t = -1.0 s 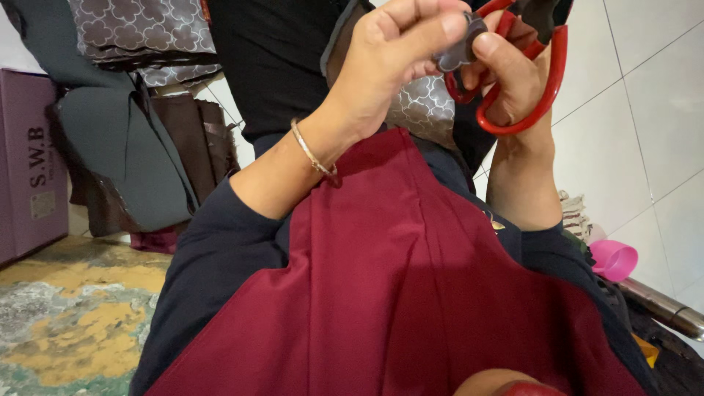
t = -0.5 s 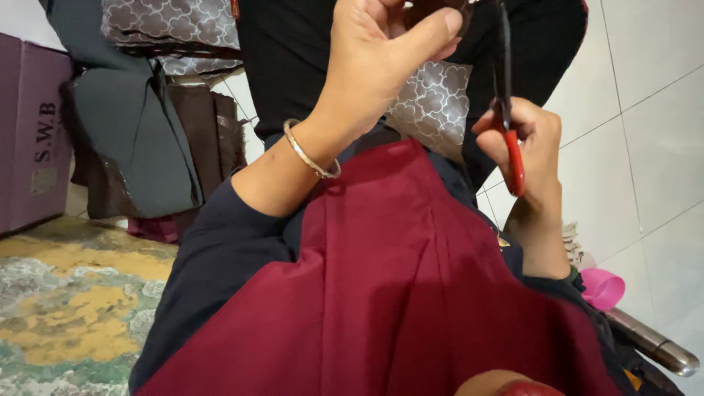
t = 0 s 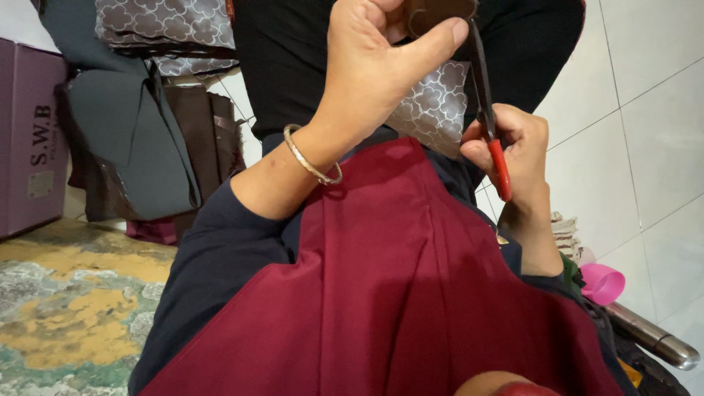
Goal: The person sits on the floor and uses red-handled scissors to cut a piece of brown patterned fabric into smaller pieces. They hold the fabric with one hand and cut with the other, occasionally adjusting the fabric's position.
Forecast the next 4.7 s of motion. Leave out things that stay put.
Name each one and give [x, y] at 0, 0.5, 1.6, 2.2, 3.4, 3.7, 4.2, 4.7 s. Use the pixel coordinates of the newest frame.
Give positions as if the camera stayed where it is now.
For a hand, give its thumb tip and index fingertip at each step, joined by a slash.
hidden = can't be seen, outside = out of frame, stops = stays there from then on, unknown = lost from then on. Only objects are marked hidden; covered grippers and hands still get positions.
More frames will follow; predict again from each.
red-handled scissors: [488, 121] [485, 122] [482, 126] [482, 127] [531, 70] [492, 51] [490, 54] [519, 108]
small brown patterned fabric piece: [440, 13] [441, 11] [442, 13] [443, 13] [462, 53] [442, 41] [436, 52] [428, 11]
left hand: [458, 29]/[454, 6] [456, 28]/[449, 12] [456, 30]/[442, 21] [451, 33]/[421, 25] [468, 66]/[481, 17] [447, 54]/[449, 27] [443, 59]/[450, 19] [437, 24]/[441, 8]
right hand: [461, 152]/[473, 140] [468, 150]/[473, 149] [477, 160]/[462, 158] [482, 163]/[475, 163] [481, 66]/[490, 58] [466, 61]/[468, 57] [465, 58]/[464, 68] [492, 130]/[489, 113]

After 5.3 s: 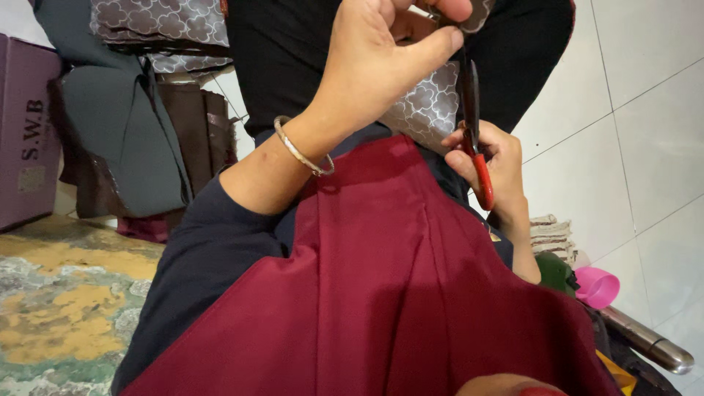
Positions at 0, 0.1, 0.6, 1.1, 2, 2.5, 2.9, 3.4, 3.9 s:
red-handled scissors: [473, 132] [475, 133] [483, 137] [485, 137] [484, 148] stops
small brown patterned fabric piece: [471, 15] [475, 19] [491, 31] [491, 32] [489, 50] stops
left hand: [457, 30]/[457, 8] [457, 37]/[462, 14] [466, 50]/[484, 20] [460, 56]/[484, 29] [460, 64]/[488, 41] [464, 69]/[476, 49] [460, 68]/[463, 55] [459, 71]/[472, 53] [455, 62]/[486, 37]
right hand: [444, 156]/[453, 142] [451, 156]/[458, 137] [457, 161]/[463, 148] [456, 166]/[463, 153] [455, 176]/[463, 160] [457, 175]/[463, 158] [457, 176]/[465, 157] [456, 175]/[466, 158] [462, 178]/[477, 172]

